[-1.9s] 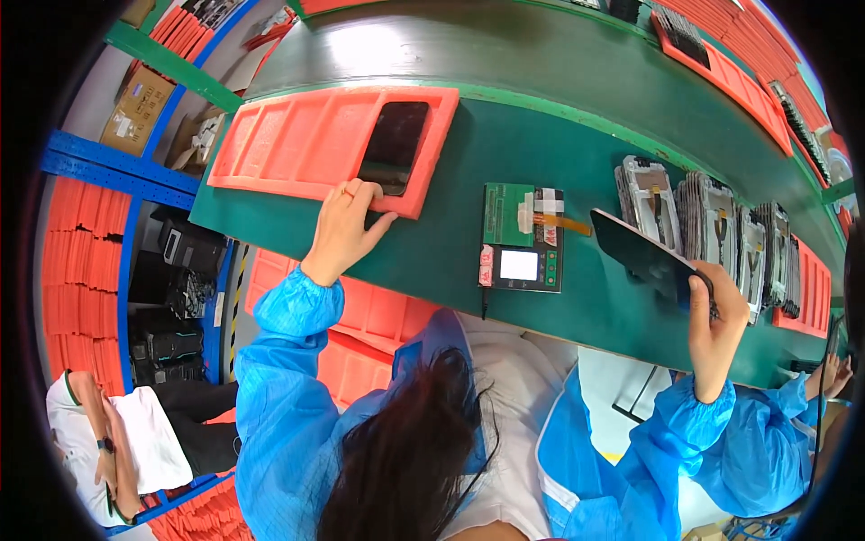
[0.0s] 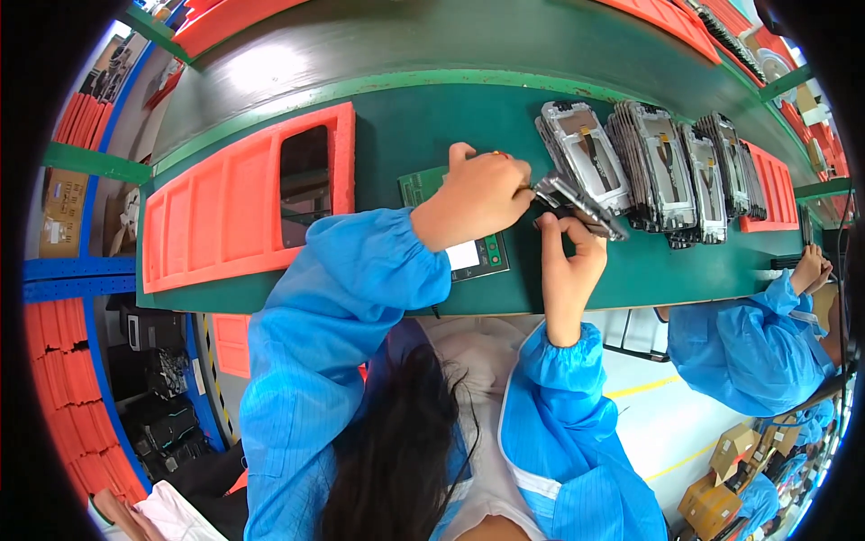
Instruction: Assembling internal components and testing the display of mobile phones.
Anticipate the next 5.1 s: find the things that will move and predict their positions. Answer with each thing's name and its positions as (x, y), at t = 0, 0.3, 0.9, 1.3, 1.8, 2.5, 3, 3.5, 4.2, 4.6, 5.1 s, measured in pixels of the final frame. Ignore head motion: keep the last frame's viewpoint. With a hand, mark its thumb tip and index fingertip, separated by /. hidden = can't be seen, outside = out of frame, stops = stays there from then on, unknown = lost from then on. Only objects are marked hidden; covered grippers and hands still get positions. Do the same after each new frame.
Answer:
phone display assembly: (581, 207) (571, 188) (564, 183) (564, 182) (563, 174) (563, 169) (569, 164) (568, 162) (567, 165) (574, 163) (510, 187)
orange tester ribbon cable: hidden (505, 203) (513, 204) (515, 202) (517, 197) (520, 196) (521, 197) (520, 197) (525, 194) (527, 195) (482, 211)
left hand: (524, 195)/(513, 189) (512, 209)/(509, 218) (511, 213)/(509, 221) (511, 213)/(508, 220) (513, 206)/(507, 214) (514, 201)/(508, 212) (515, 201)/(511, 213) (518, 204)/(509, 215) (515, 205)/(508, 217) (514, 207)/(506, 216) (472, 156)/(487, 161)
right hand: (548, 219)/(553, 222) (533, 210)/(528, 212) (529, 201)/(522, 196) (536, 199)/(524, 196) (538, 198)/(526, 191) (540, 194)/(528, 184) (540, 192)/(528, 183) (534, 195)/(523, 187) (525, 209)/(523, 196) (533, 202)/(530, 197) (539, 218)/(535, 207)

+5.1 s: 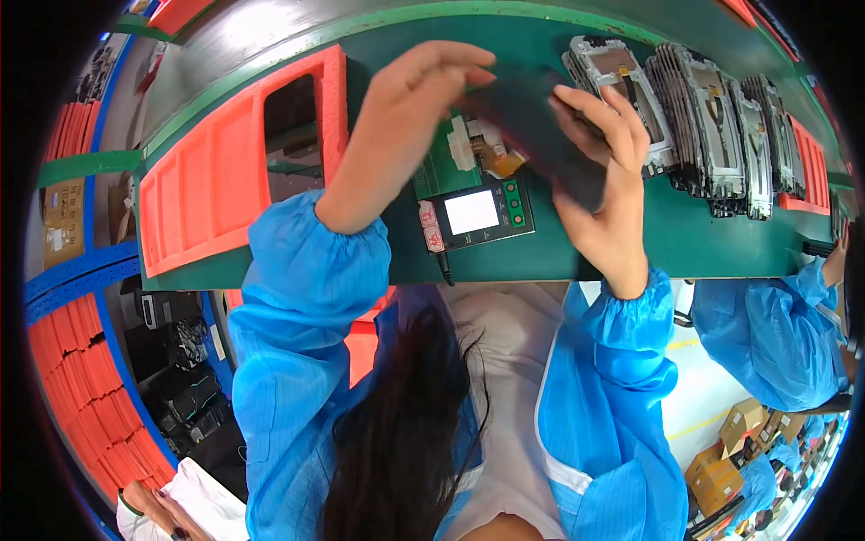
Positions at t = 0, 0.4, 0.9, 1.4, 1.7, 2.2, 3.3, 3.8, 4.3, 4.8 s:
phone display assembly: (537, 133) (523, 112) (518, 98) (509, 98) (502, 95) (508, 101) (517, 106) (510, 103) (487, 91) (524, 129)
left hand: (487, 94)/(507, 101) (493, 53)/(528, 61) (470, 51)/(511, 50) (445, 48)/(487, 72) (440, 45)/(486, 67) (449, 49)/(495, 64) (465, 60)/(506, 82) (446, 55)/(500, 69) (421, 52)/(469, 62) (463, 59)/(513, 78)
right hand: (571, 172)/(568, 158) (575, 211)/(575, 169) (536, 270)/(544, 223) (553, 263)/(566, 217) (554, 258)/(563, 211) (554, 256)/(560, 210) (564, 232)/(556, 208) (576, 209)/(560, 181) (558, 237)/(545, 212) (571, 112)/(533, 67)

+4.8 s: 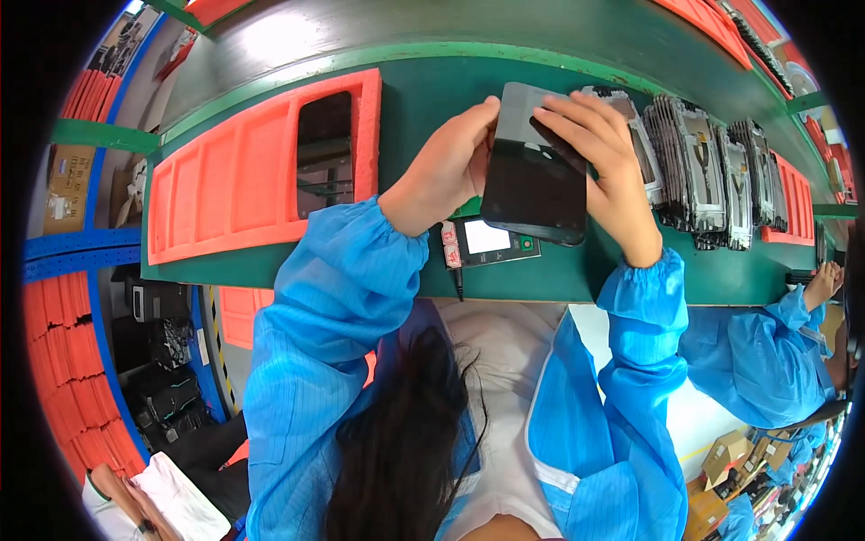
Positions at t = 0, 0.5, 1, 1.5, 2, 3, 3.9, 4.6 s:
phone display assembly: (537, 165) (596, 98) (596, 89) (601, 94) (603, 87) (293, 81) (321, 145) (320, 157)
phone display assembly: (630, 128) (630, 128) (630, 128) (630, 128) (630, 128) (630, 128) (620, 138) (633, 172)
left hand: (491, 99)/(530, 120) (547, 151)/(553, 139) (525, 158)/(550, 142) (533, 154)/(548, 146) (527, 151)/(548, 140) (315, 129)/(302, 94) (344, 151)/(314, 122) (632, 171)/(671, 146)
right hand: (577, 153)/(550, 112) (592, 123)/(568, 123) (595, 115)/(565, 111) (598, 121)/(568, 121) (591, 118)/(571, 141) (602, 170)/(610, 115) (607, 173)/(636, 126) (665, 223)/(647, 146)

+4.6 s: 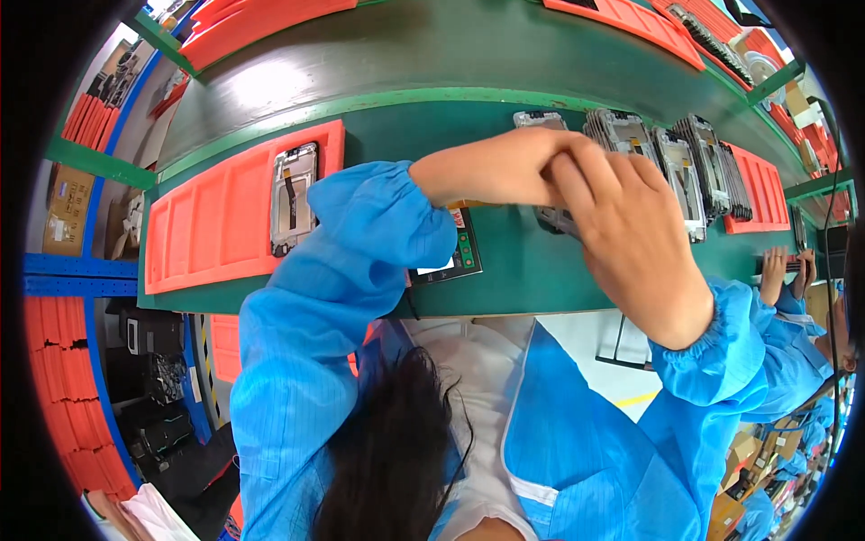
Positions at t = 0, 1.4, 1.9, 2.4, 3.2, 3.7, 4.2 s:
phone display assembly: (551, 183) (546, 164) (538, 156) (531, 159) stops
orange tester ribbon cable: (464, 204) (493, 196) (488, 210) (483, 200) stops
left hand: (559, 183)/(595, 154) (487, 195)/(478, 194) (480, 213)/(481, 209) (481, 205)/(482, 204) stops
right hand: (595, 225)/(561, 156) (519, 195)/(520, 196) (513, 190)/(503, 187) (509, 191)/(499, 187) stops

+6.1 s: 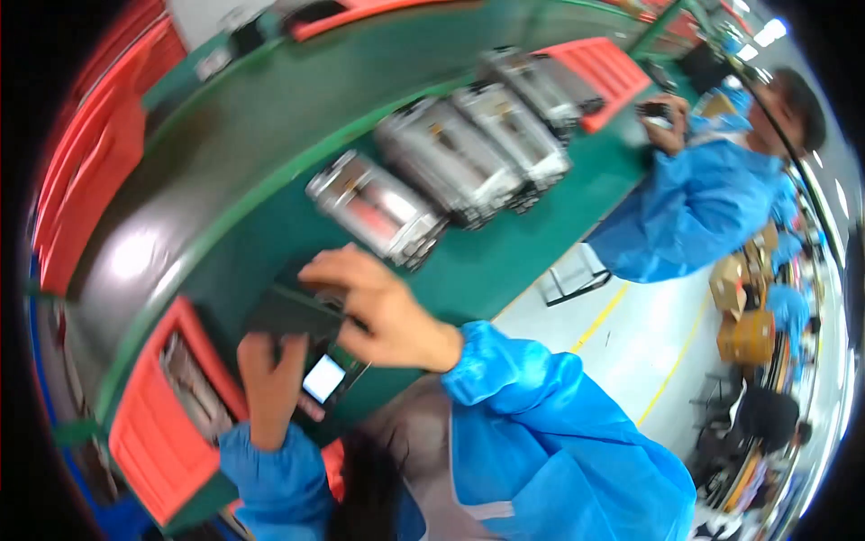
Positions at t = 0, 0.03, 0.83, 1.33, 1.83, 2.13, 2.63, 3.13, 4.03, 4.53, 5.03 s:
phone display assembly: (291, 325) (290, 314) (290, 263) (284, 272) (286, 272) (292, 275) (311, 278) (276, 300) (267, 317) (304, 286) (285, 279)
left hand: (290, 330)/(290, 318) (270, 336)/(268, 318) (246, 280)/(283, 257) (236, 288)/(275, 260) (243, 290)/(279, 259) (251, 304)/(287, 259) (262, 304)/(293, 282) (235, 332)/(257, 290) (243, 326)/(261, 305) (268, 316)/(294, 281) (249, 297)/(279, 271)
right hand: (349, 318)/(324, 294) (338, 323)/(313, 299) (416, 330)/(391, 297) (409, 375)/(374, 357) (411, 379)/(379, 352) (405, 375)/(375, 334) (378, 374)/(343, 335) (360, 379)/(324, 348) (357, 379)/(322, 351) (369, 373)/(344, 344) (383, 350)/(357, 321)

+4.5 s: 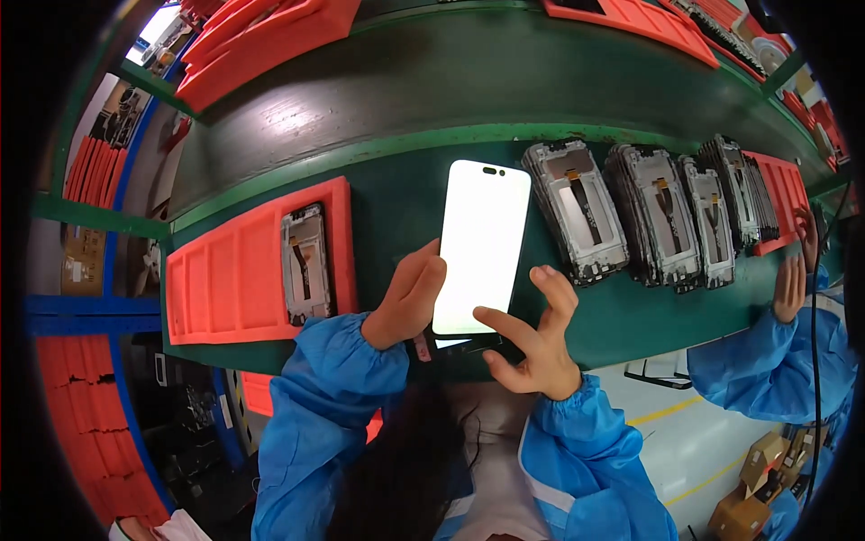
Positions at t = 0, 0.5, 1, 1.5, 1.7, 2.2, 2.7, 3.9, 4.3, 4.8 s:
phone display assembly: (481, 248) (466, 231) (455, 212) (480, 254) (494, 242) (518, 180) (516, 181) (263, 253) (263, 262) (264, 271)
left hand: (437, 254)/(470, 236) (426, 227)/(461, 220) (410, 210)/(446, 210) (433, 208)/(490, 224) (422, 209)/(482, 241) (474, 248)/(481, 237) (474, 245)/(476, 245) (244, 246)/(249, 221) (267, 259)/(258, 232) (271, 244)/(270, 218)
right hand: (487, 349)/(484, 314) (513, 338)/(507, 302) (512, 363)/(501, 335) (549, 252)/(528, 211) (523, 232)/(508, 210) (528, 208)/(504, 208) (516, 218)/(499, 227) (585, 285)/(595, 248) (577, 273)/(603, 241) (584, 270)/(612, 239)

